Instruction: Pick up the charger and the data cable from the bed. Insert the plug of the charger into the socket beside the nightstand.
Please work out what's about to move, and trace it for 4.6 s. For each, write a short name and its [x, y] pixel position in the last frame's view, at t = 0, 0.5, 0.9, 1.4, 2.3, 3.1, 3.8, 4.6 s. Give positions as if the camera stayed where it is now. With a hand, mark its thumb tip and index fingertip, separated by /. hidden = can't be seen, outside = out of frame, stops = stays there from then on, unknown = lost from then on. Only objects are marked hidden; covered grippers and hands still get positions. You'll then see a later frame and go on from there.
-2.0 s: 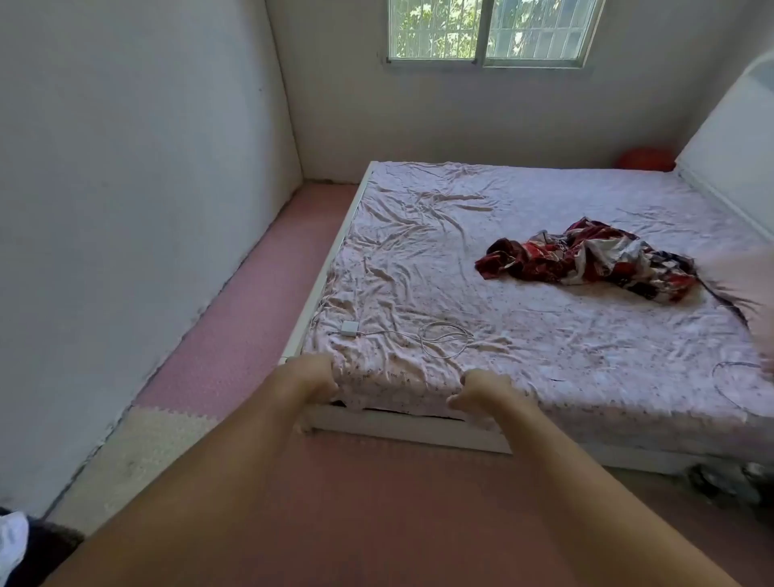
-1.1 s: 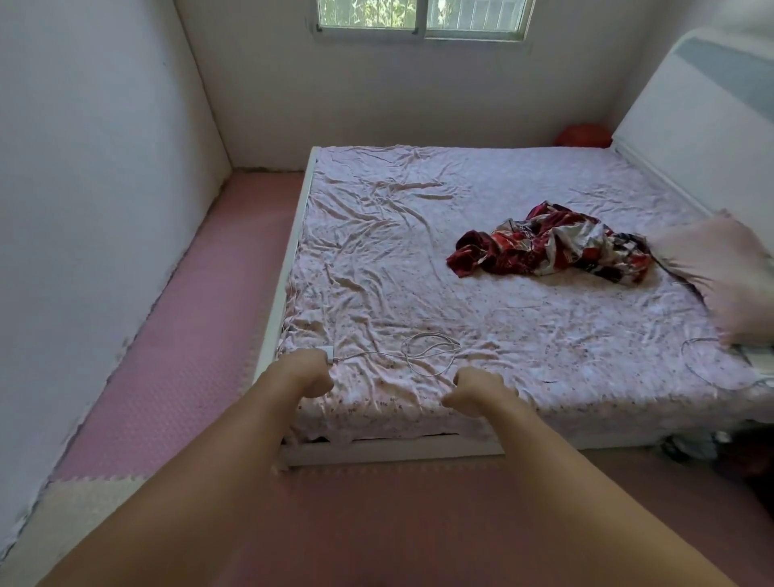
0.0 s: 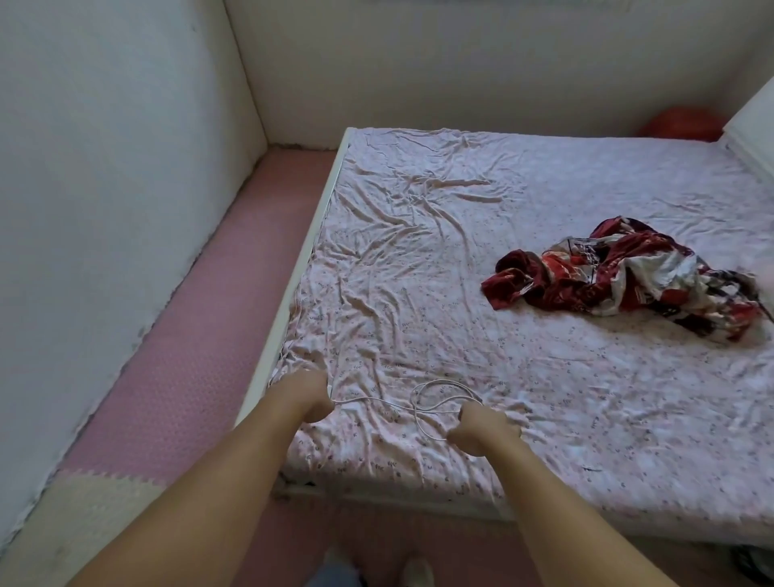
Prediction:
white charger plug: [319, 396] [319, 396] [319, 396] [320, 394] [321, 390] [324, 388] [326, 386] [410, 326]
white data cable: [440, 403] [440, 403] [440, 403] [440, 403] [440, 403] [443, 397] [445, 391] [490, 419]
left hand: [324, 400]/[318, 375] [329, 351]/[329, 341] [305, 340]/[313, 331] [318, 352]/[323, 346] [334, 392]/[314, 381] unknown
right hand: [463, 435]/[462, 428] [452, 401]/[451, 402] [426, 388]/[431, 390] [422, 390]/[441, 385] [433, 397]/[445, 418] unknown

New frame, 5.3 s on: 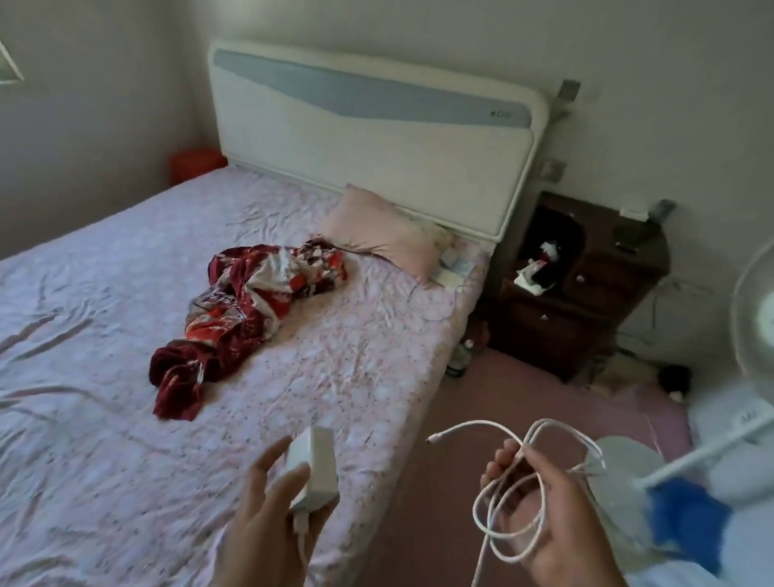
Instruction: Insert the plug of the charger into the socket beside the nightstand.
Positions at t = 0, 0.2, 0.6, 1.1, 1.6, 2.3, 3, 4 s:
white charger plug: [313, 467] [407, 403] [514, 331] [516, 284] [516, 233] [561, 200] [566, 184] [565, 163]
white data cable: [522, 484] [619, 457] [770, 406] outside [714, 292] [716, 238] [689, 211] [661, 173]
left hand: [310, 464]/[302, 439] [407, 397]/[396, 380] [525, 319]/[495, 309] [529, 273]/[502, 265] [524, 225]/[505, 219] [568, 199]/[566, 199] [574, 178]/[568, 179] [569, 155]/[562, 163]
right hand: [512, 439]/[501, 443] [601, 408]/[597, 413] [756, 372]/[758, 372] outside [725, 286]/[724, 278] [719, 232]/[718, 226] [691, 208]/[687, 204] [666, 172]/[661, 169]

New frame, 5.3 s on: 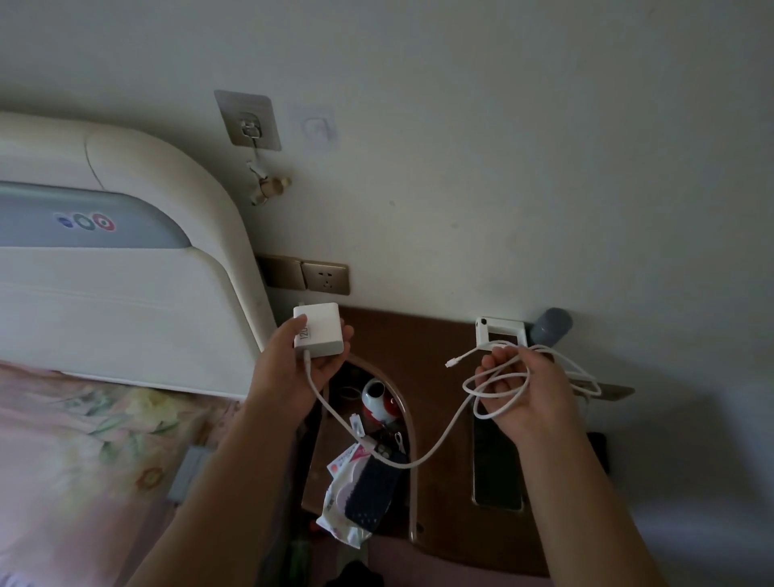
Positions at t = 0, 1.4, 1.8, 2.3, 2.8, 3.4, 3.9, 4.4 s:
white charger plug: [319, 329] [324, 300] [323, 298] [323, 294] stops
white data cable: [504, 382] [427, 376] [428, 376] [425, 381] [424, 381] [421, 378] [426, 384] [468, 394]
left hand: [311, 319]/[319, 319] [325, 299]/[320, 281] [323, 298]/[317, 277] [322, 291]/[317, 273] [325, 289]/[318, 275] [325, 284]/[318, 273] stops
right hand: [505, 346]/[496, 344] [427, 347]/[420, 346] [428, 349]/[423, 348] [426, 353]/[419, 352] [426, 355]/[417, 355] [422, 351]/[412, 352] [426, 359]/[417, 360] [452, 397]/[451, 396]

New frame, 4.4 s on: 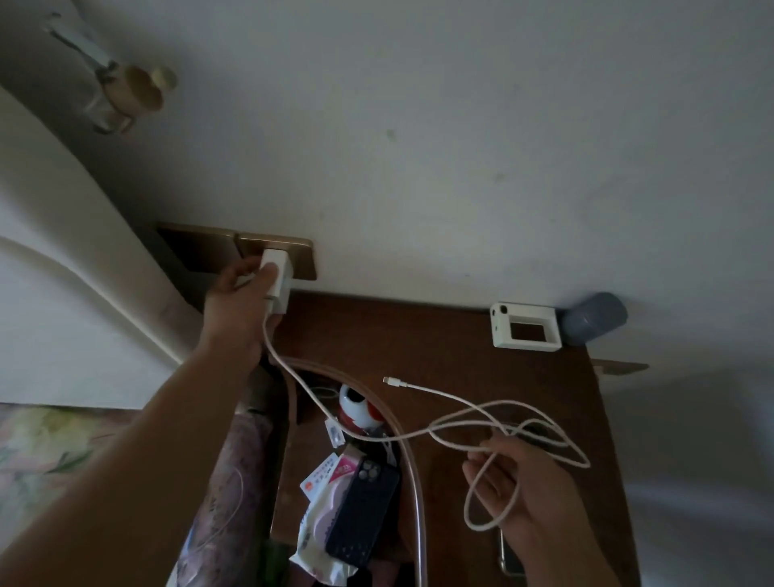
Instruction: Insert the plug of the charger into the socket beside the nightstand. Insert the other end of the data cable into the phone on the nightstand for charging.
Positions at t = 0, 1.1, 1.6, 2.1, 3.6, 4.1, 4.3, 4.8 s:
white data cable: [502, 436] hidden hidden hidden [585, 400] [540, 379] [532, 374] [532, 374]

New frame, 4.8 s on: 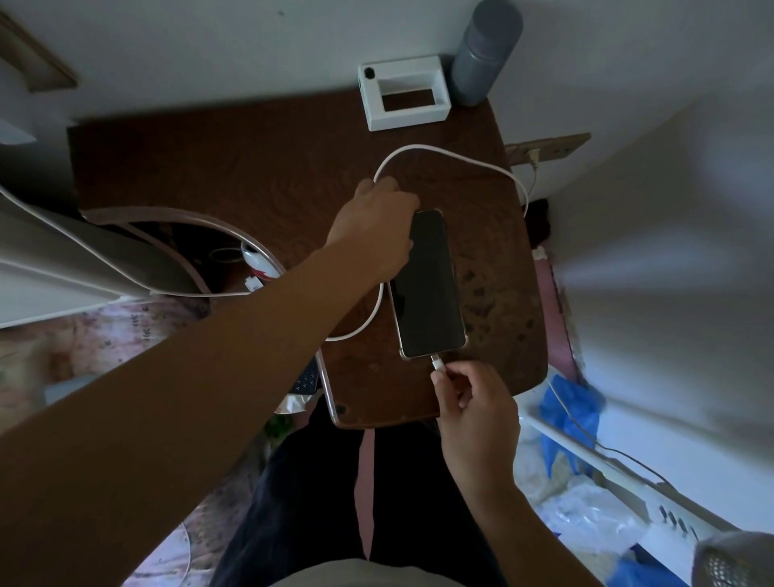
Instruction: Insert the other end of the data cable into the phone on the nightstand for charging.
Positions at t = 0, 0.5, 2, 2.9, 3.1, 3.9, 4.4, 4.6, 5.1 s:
left hand: [409, 234]/[412, 201] [412, 234]/[425, 195] [387, 196]/[419, 201] [391, 236]/[408, 196] stops

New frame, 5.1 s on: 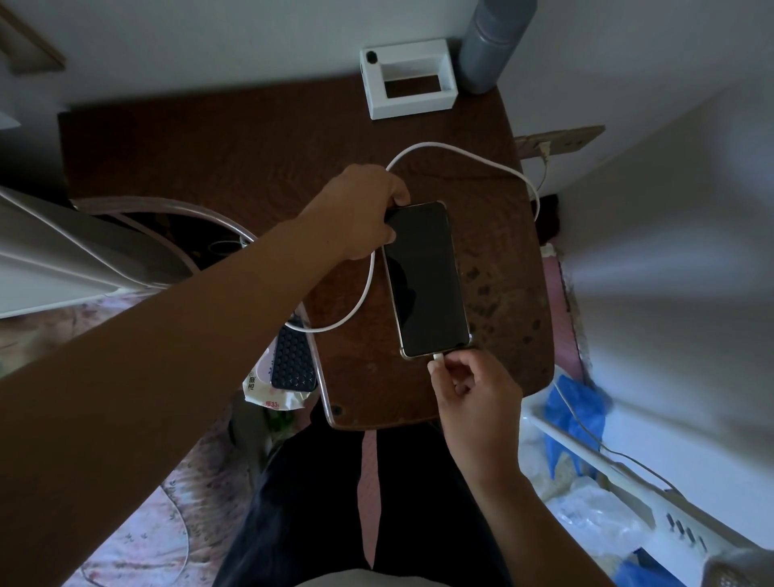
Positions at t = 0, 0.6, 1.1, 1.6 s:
white data cable: [422, 145] [423, 145] [418, 144] [404, 155]
left hand: [393, 232]/[404, 191] [392, 230]/[404, 190] [384, 234]/[393, 198] [323, 457]/[314, 410]

